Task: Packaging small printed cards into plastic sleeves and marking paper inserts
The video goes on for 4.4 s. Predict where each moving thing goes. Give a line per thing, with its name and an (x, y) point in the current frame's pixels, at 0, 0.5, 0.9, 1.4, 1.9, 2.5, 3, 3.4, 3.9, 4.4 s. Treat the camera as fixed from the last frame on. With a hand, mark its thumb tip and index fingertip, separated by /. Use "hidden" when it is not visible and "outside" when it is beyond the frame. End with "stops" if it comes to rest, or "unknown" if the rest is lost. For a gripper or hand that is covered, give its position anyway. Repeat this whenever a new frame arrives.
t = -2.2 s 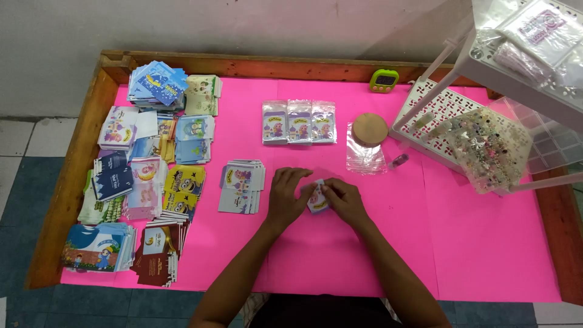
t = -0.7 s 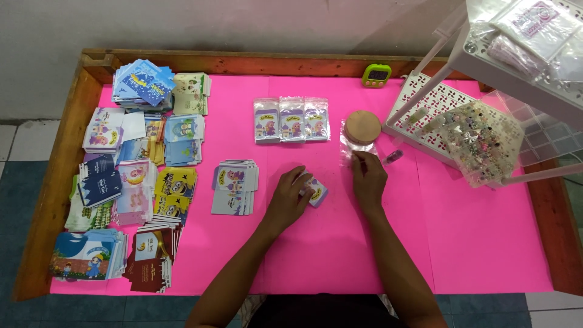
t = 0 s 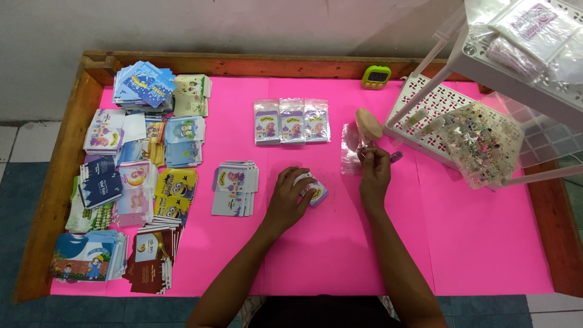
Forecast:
folded purple cartoon card envelope: (313, 190) (314, 191) (310, 192) (310, 189) (322, 177) (326, 176) (314, 184) (312, 184) (312, 184) (315, 179)
clear plastic sleeve: (353, 151) (355, 158) (286, 165) (279, 164) (284, 169) (281, 165) (287, 173) (294, 175) (304, 180) (315, 181)
left hand: (315, 189)/(315, 181) (314, 188)/(314, 181) (296, 173)/(299, 170) (284, 169)/(284, 160) (290, 169)/(292, 163) (285, 170)/(286, 162) (296, 174)/(297, 166) (302, 180)/(301, 172) (308, 183)/(306, 177) (307, 181)/(305, 183)
right hand: (370, 154)/(367, 150) (367, 157)/(364, 154) (316, 185)/(313, 177) (307, 199)/(315, 176) (326, 178)/(325, 170) (331, 178)/(331, 170) (319, 187)/(318, 177) (318, 188)/(316, 177) (318, 187)/(315, 176) (321, 181)/(321, 180)

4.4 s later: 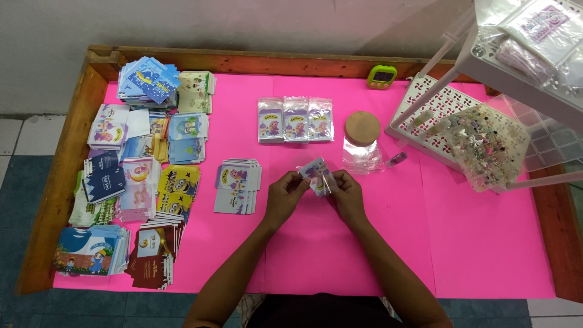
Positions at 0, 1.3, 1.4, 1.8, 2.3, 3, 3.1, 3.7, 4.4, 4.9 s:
clear plastic sleeve: (318, 179) (319, 173) (317, 170) (316, 169) (319, 173) (320, 176) (320, 176) (317, 175) (314, 180) (311, 168)
left hand: (310, 180)/(309, 182) (305, 177)/(305, 177) (303, 175)/(306, 176) (303, 176)/(302, 171) (310, 181)/(306, 176) (311, 180)/(309, 176) (310, 179)/(308, 174) (301, 174)/(301, 169) (300, 176)/(299, 167) (310, 186)/(306, 180)

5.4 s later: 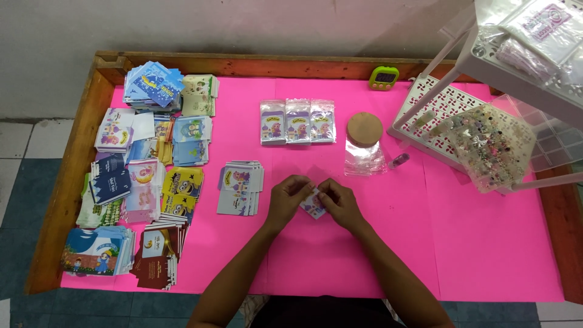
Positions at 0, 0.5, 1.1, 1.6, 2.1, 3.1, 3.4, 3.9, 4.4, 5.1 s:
folded purple cartoon card envelope: (314, 202) (312, 205) (313, 182) (321, 173) (315, 168) (320, 169) (315, 166) (316, 181) (316, 190) (303, 193)
clear plastic sleeve: (314, 200) (312, 204) (312, 177) (320, 167) (314, 164) (319, 165) (315, 162) (315, 177) (316, 187) (300, 191)
left hand: (315, 186)/(313, 182) (308, 184)/(307, 183) (311, 179)/(300, 161) (315, 187)/(312, 188) (309, 182)/(308, 183) (309, 181)/(309, 179) (305, 180)/(305, 177) (308, 180)/(307, 178) (313, 184)/(310, 190) (297, 174)/(297, 174)
right hand: (320, 195)/(317, 196) (322, 196)/(322, 205) (321, 187)/(318, 188) (318, 191)/(323, 178) (340, 178)/(344, 168) (327, 186)/(332, 173) (334, 179)/(334, 167) (324, 187)/(321, 182) (326, 183)/(322, 183) (318, 196)/(320, 203)

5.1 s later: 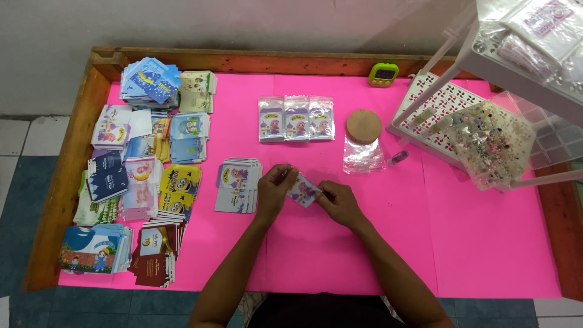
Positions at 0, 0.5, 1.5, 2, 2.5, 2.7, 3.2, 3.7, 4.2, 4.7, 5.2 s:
folded purple cartoon card envelope: (302, 190) (315, 169) (329, 119) stops
clear plastic sleeve: (300, 188) (315, 164) (329, 113) (321, 116) stops
left hand: (296, 171)/(296, 171) (312, 179)/(310, 185) (316, 188)/(312, 175) (314, 191)/(313, 175) (315, 190)/(314, 175) (315, 190)/(314, 175) (315, 191)/(313, 176) (314, 190)/(313, 175) (273, 169)/(273, 164) (267, 180)/(250, 173) (249, 172)/(246, 176)
right hand: (317, 192)/(320, 199) (312, 187)/(316, 189) (336, 137)/(341, 128) (332, 131)/(340, 121) (316, 138)/(321, 118) (317, 137)/(322, 119) (321, 133)/(337, 104) (326, 130)/(341, 105) (325, 183)/(323, 175) (324, 194)/(325, 185) (326, 196)/(326, 184)

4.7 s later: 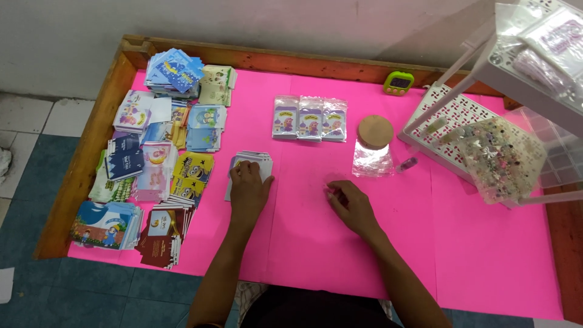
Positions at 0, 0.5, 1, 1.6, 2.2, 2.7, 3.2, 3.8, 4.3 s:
unfolded cartoon card with white back: (249, 179) (252, 179) (253, 179) (321, 218) (324, 194) (320, 170) (322, 173) stops
small purple glue tape pen: (407, 164) (407, 164) (407, 164) (407, 164) (407, 164) (407, 164) (407, 164) (407, 164) (362, 176)
left hand: (273, 177)/(257, 168) (257, 167)/(253, 171) (268, 173)/(256, 181) (333, 205)/(330, 183) (318, 186)/(311, 163) (320, 177)/(304, 157) (315, 176)/(319, 171) (319, 183)/(316, 170) (312, 185)/(319, 177)
right hand: (327, 195)/(329, 187) (329, 197)/(330, 186) (329, 197)/(330, 186) (346, 181)/(335, 184) (342, 187)/(340, 186) (337, 187)/(339, 179) (337, 190)/(338, 183) (393, 164)/(429, 161) (353, 176)/(356, 169)

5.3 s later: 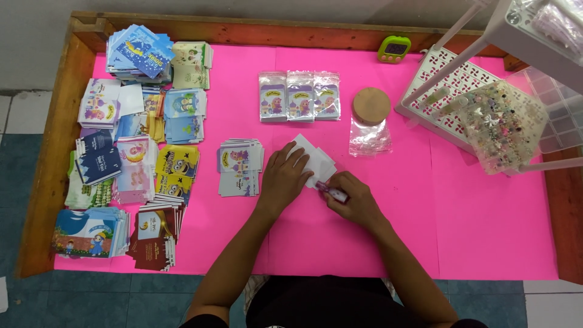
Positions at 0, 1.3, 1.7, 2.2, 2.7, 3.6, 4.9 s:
small purple glue tape pen: (332, 191) (347, 175) (342, 179) (344, 177) (337, 168) (341, 185) (340, 190)
right hand: (325, 192)/(328, 186) (341, 175)/(350, 173) (335, 181)/(342, 178) (337, 178)/(344, 172) (333, 170)/(338, 165) (335, 187)/(341, 181) (336, 192)/(342, 187)

